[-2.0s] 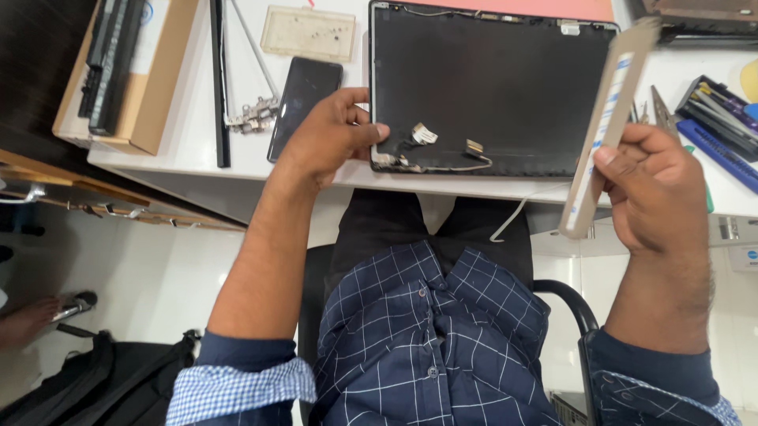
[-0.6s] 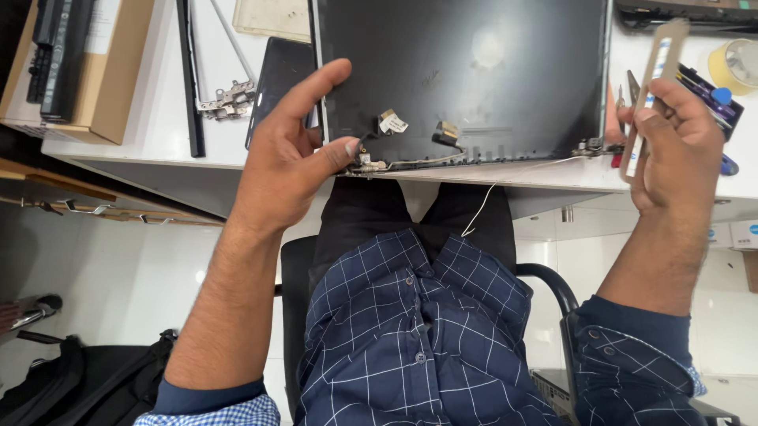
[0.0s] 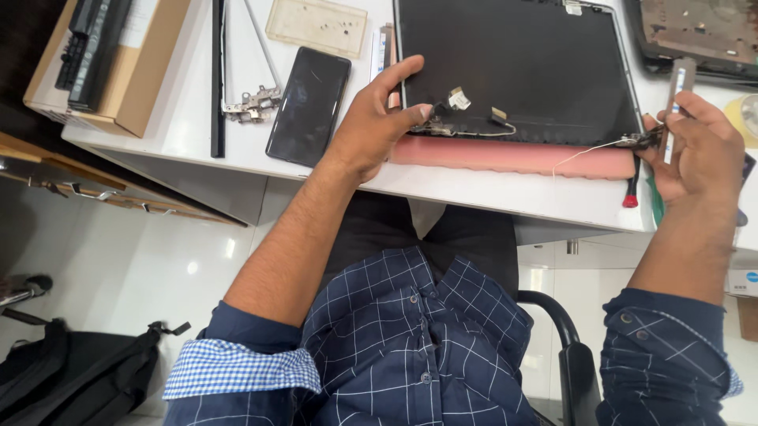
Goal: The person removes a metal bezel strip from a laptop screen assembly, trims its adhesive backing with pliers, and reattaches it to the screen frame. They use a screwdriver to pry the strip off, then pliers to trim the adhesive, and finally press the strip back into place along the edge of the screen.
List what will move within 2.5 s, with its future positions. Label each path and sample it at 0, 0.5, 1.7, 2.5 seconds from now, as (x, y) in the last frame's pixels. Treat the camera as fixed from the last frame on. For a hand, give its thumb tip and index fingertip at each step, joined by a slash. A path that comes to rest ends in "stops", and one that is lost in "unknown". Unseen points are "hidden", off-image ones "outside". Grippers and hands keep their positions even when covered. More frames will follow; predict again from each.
black laptop screen lid: (516, 65) (497, 73) (501, 69) (532, 91)
metal strip with adhesive tape: (676, 112) (659, 124) (520, 60) (401, 96)
left hand: (427, 112)/(421, 58) (394, 149)/(369, 63) (380, 132)/(392, 85) (387, 129)/(377, 70)
right hand: (675, 107)/(680, 86) (651, 132)/(663, 104) (527, 80)/(633, 20) (412, 95)/(423, 81)

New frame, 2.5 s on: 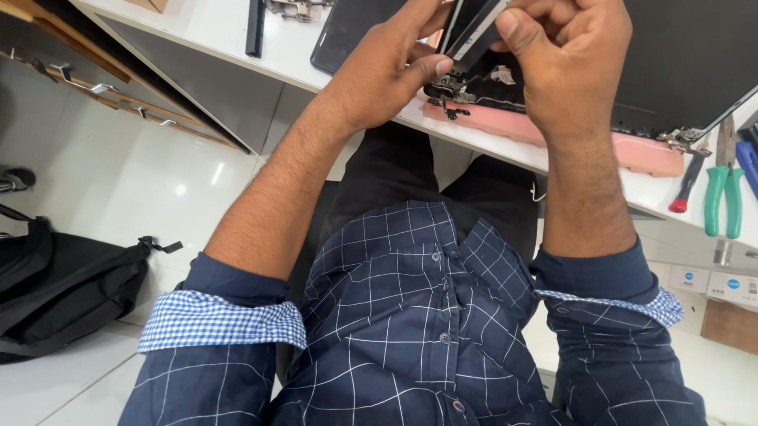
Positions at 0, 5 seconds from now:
black laptop screen lid: (640, 41) (628, 86)
metal strip with adhesive tape: (486, 18) (463, 65)
left hand: (449, 59)/outside (450, 80)/(438, 76)

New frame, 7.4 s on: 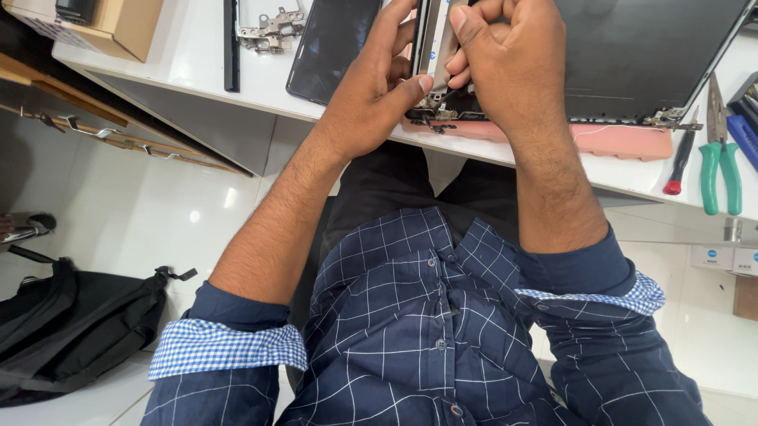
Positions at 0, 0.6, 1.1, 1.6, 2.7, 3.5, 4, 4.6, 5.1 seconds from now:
black laptop screen lid: (586, 30) (589, 10) outside outside outside outside outside stops
metal strip with adhesive tape: (438, 26) (443, 5) outside outside outside outside outside outside outside
right hand: (459, 6)/(464, 19) (455, 17)/outside outside outside outside outside outside outside outside

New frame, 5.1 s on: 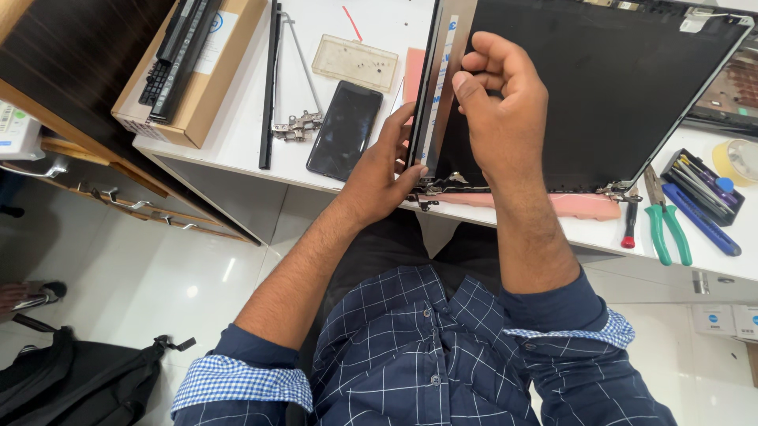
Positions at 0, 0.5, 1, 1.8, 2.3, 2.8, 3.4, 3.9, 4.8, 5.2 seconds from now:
black laptop screen lid: (568, 95) (546, 97) (557, 93) stops
metal strip with adhesive tape: (442, 80) (439, 80) (435, 81) (435, 83) (424, 82) (443, 90) stops
right hand: (462, 79)/(476, 42) (453, 98)/(461, 64) (452, 109)/(457, 75) (459, 105)/(463, 69) (434, 107)/(434, 91) (449, 106)/(448, 99) (444, 107)/(446, 100) (445, 105)/(459, 92) (446, 92)/(468, 34) (475, 62)/(496, 80)

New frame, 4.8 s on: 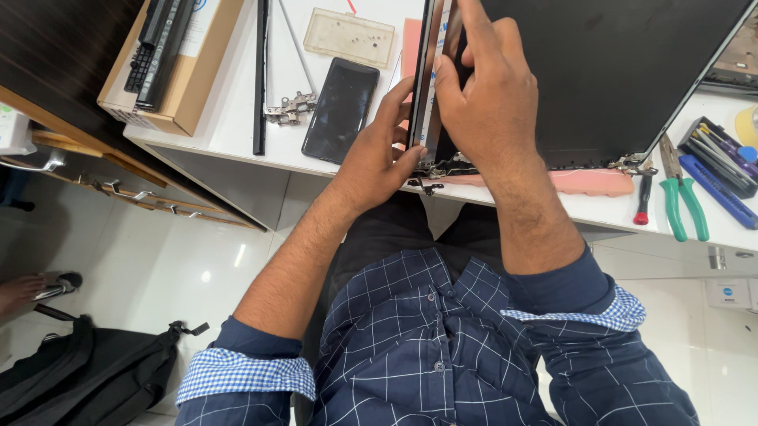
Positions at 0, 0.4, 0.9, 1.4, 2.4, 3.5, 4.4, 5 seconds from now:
black laptop screen lid: (571, 62) (571, 60) (576, 61) (588, 77) (594, 76) (556, 66) (515, 61) (482, 10)
metal strip with adhesive tape: (436, 59) (440, 60) (444, 57) (451, 67) (457, 60) (573, 85) (686, 119) (618, 153)
left hand: (421, 152)/(409, 75) (420, 151)/(410, 76) (420, 150)/(412, 85) (419, 154)/(411, 91) (427, 156)/(416, 92) (426, 152)/(410, 89) (409, 133)/(397, 71) (328, 89)/(310, 22)
right hand: (446, 62)/outside (476, 27)/(500, 47) (535, 5)/outside (464, 72)/(489, 26) (462, 49)/(485, 31) (621, 123)/(654, 106) (668, 168)/(688, 157) (632, 156)/(640, 150)

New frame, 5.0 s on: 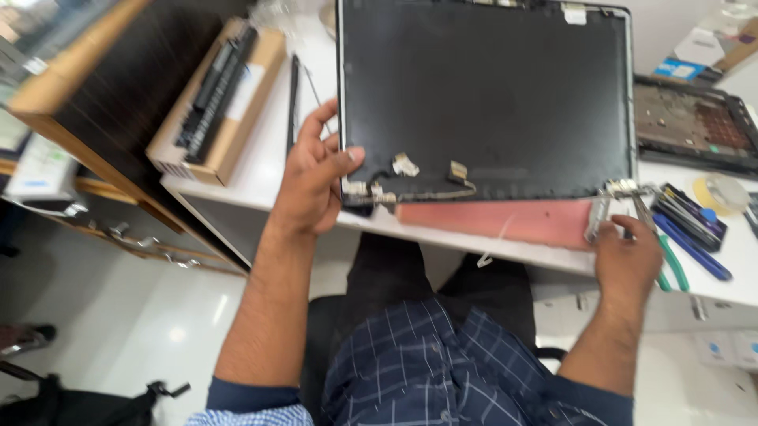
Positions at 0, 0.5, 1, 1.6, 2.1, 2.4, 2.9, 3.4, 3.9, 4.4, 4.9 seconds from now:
black laptop screen lid: (486, 101) (524, 178) (495, 222) (497, 185) (491, 183) (500, 192) (415, 195) (432, 154) (407, 156) (421, 162) (449, 101)
metal strip with adhesive tape: (598, 215) hidden hidden hidden hidden hidden (621, 199) (597, 209) (664, 187) (598, 194) (622, 203)
left hand: (358, 155)/(343, 101) (328, 194)/(345, 114) (355, 187)/(372, 149) (360, 166)/(376, 133) (333, 161)/(352, 129) (321, 166)/(337, 118) (264, 149)/(295, 135) (332, 143)/(343, 124) (275, 137)/(303, 111) (256, 122)/(292, 106) (413, 245)/(415, 156)
right hand: (611, 218)/(617, 213) (700, 253)/(648, 214) (651, 259)/(625, 220) (684, 246)/(636, 215) (687, 269)/(648, 236) (698, 305)/(661, 249) (615, 255)/(583, 228) (601, 217)/(622, 211) (643, 210)/(636, 194) (621, 217)/(604, 220) (627, 232)/(607, 230)

